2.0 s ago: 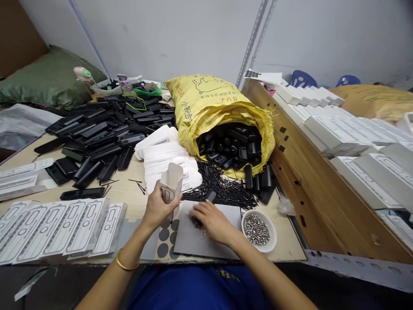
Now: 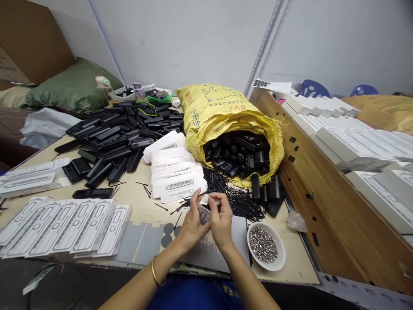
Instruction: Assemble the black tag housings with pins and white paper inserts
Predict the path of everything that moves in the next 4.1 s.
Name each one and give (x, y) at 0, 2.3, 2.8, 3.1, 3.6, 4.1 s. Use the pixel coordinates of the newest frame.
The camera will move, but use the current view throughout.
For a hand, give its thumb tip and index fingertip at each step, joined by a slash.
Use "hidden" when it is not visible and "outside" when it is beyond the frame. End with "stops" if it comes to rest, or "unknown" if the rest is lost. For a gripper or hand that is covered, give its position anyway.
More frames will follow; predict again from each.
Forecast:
white printed carton: (204, 214) hidden hidden hidden (106, 227) (106, 227)
black plastic housing: hidden hidden hidden (210, 178) (210, 178) (200, 185)
yellow woven sack: (227, 125) (226, 114) (228, 116) (230, 117) (234, 118) (231, 123)
left hand: (211, 217)/(198, 189) (216, 117)/(207, 109) unknown

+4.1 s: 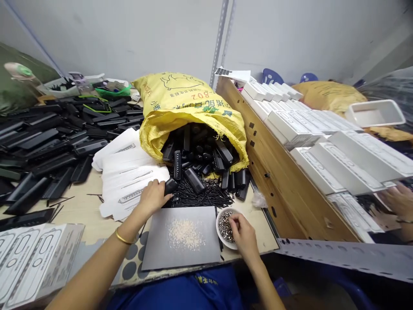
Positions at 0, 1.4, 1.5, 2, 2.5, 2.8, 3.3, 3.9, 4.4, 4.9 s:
white printed carton: (132, 197) (132, 197) (132, 197) (132, 197) (132, 197) (132, 197) (132, 197) (143, 196) (147, 234) (176, 255)
black plastic housing: (166, 188) (177, 217) (177, 217) (176, 220) (168, 226) (169, 224) (181, 227) (181, 210) (181, 210) hidden
left hand: (171, 184)/(167, 181) (165, 208)/(169, 206) (165, 209)/(170, 206) (163, 211)/(167, 209) (158, 215)/(159, 213) (158, 213)/(160, 211) (189, 226)/(183, 213) (137, 206)/(131, 193) (152, 213)/(161, 216) (176, 224)/(173, 209)
right hand: (230, 221)/(228, 224) (196, 231)/(193, 232) (195, 231)/(192, 232) (198, 231)/(194, 232) (190, 236)/(190, 235) (192, 236)/(188, 240) (216, 226)/(214, 227) (157, 200)/(158, 195) (162, 200)/(172, 200) (180, 216)/(181, 210)

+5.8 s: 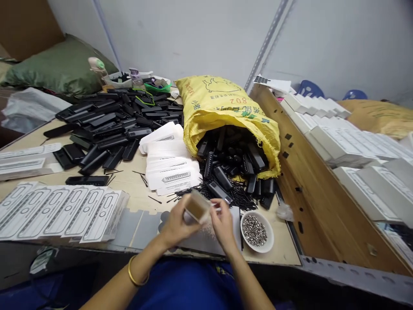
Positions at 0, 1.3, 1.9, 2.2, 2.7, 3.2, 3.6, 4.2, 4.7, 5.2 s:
white printed carton: (197, 209) (183, 209) (193, 214) (178, 208) (181, 207) (191, 202) (193, 200) (212, 195) (217, 201) (204, 203)
black plastic housing: hidden (204, 201) (213, 197) (230, 200) (235, 203) (223, 206) (194, 197) (209, 193) hidden hidden
left hand: (204, 221)/(199, 197) (185, 215)/(195, 194) (204, 212)/(205, 193) (180, 201)/(192, 185) (185, 202)/(189, 189) (190, 213)/(194, 195) (199, 210)/(198, 189) (210, 203)/(209, 181) (214, 211)/(215, 196) (213, 211)/(205, 187)
right hand: (211, 204)/(211, 201) (214, 197)/(212, 202) (209, 211)/(207, 192) (226, 194)/(228, 184) (237, 196)/(238, 194) (219, 211)/(218, 196) (216, 187)/(215, 190) (243, 188)/(237, 179) (219, 191)/(220, 186) (210, 204)/(204, 199)

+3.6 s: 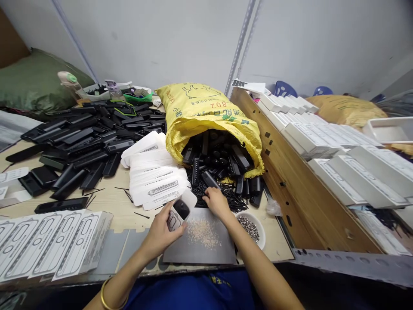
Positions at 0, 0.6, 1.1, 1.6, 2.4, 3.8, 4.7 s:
white printed carton: (179, 214) (197, 204) (203, 210) (193, 213) (34, 245) stops
black plastic housing: (181, 209) (197, 203) hidden hidden hidden hidden hidden
black plastic housing: (195, 171) (195, 171) (195, 171) (195, 171) (195, 171) (183, 210) (188, 210)
left hand: (187, 222)/(185, 200) (199, 213)/(196, 189) (203, 221)/(203, 205) (201, 221)/(192, 197) (157, 189)/(152, 181) (180, 203)/(181, 198) (186, 203)/(187, 199)
right hand: (205, 194)/(204, 198) (228, 194)/(221, 185) (205, 200)/(207, 193) (197, 215)/(191, 210) (244, 229)/(240, 230) (205, 220)/(202, 222) (210, 220)/(208, 223)

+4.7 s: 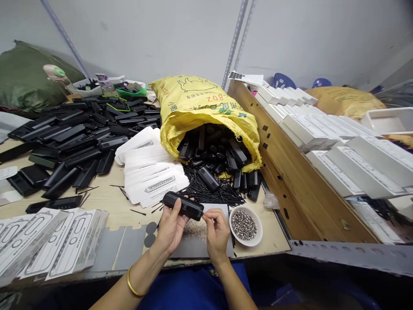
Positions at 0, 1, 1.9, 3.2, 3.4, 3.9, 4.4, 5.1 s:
white printed carton: (159, 185) (162, 184) (165, 194) (196, 228) (185, 220) (180, 214) (175, 198) (189, 201)
black plastic housing: (183, 206) hidden (217, 196) (217, 196) (217, 196) (208, 206) (175, 182) (190, 197)
left hand: (181, 199)/(182, 195) (177, 193)/(176, 183) (174, 187)/(178, 187) (194, 222)/(191, 195) (192, 225)/(188, 201) (185, 221)/(185, 205) (183, 202)/(177, 185) (195, 209)/(188, 187)
right hand: (206, 216)/(204, 218) (192, 187)/(189, 188) (186, 175)/(189, 176) (207, 201)/(205, 203) (204, 203)/(201, 200) (211, 209)/(207, 202) (197, 194)/(196, 198) (202, 192)/(198, 189)

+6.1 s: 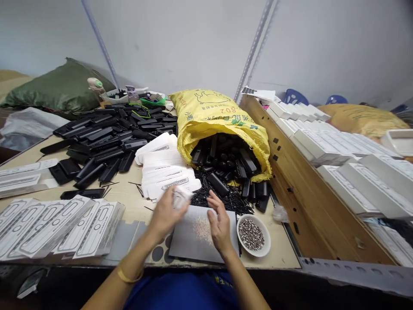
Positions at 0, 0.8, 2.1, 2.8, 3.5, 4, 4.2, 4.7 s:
white printed carton: (179, 198) (80, 218) stops
white printed carton: (174, 183) (174, 183) (174, 183) (174, 183) (179, 182) (183, 190) (188, 209) (201, 238)
black plastic housing: (217, 184) (219, 184) (203, 202) (200, 205) (210, 202) (217, 200) (217, 200) hidden
left hand: (188, 199)/(181, 189) (215, 180)/(221, 182) (198, 194)/(205, 193) (196, 195)/(199, 192) (181, 193)/(180, 179) (186, 191)/(190, 185) (196, 198)/(205, 203) (208, 212)/(203, 199)
right hand: (211, 210)/(208, 199) (252, 223)/(253, 225) (225, 208)/(222, 209) (220, 213)/(217, 212) (198, 187)/(195, 188) (202, 174)/(203, 177) (206, 182)/(210, 187) (209, 200)/(205, 203)

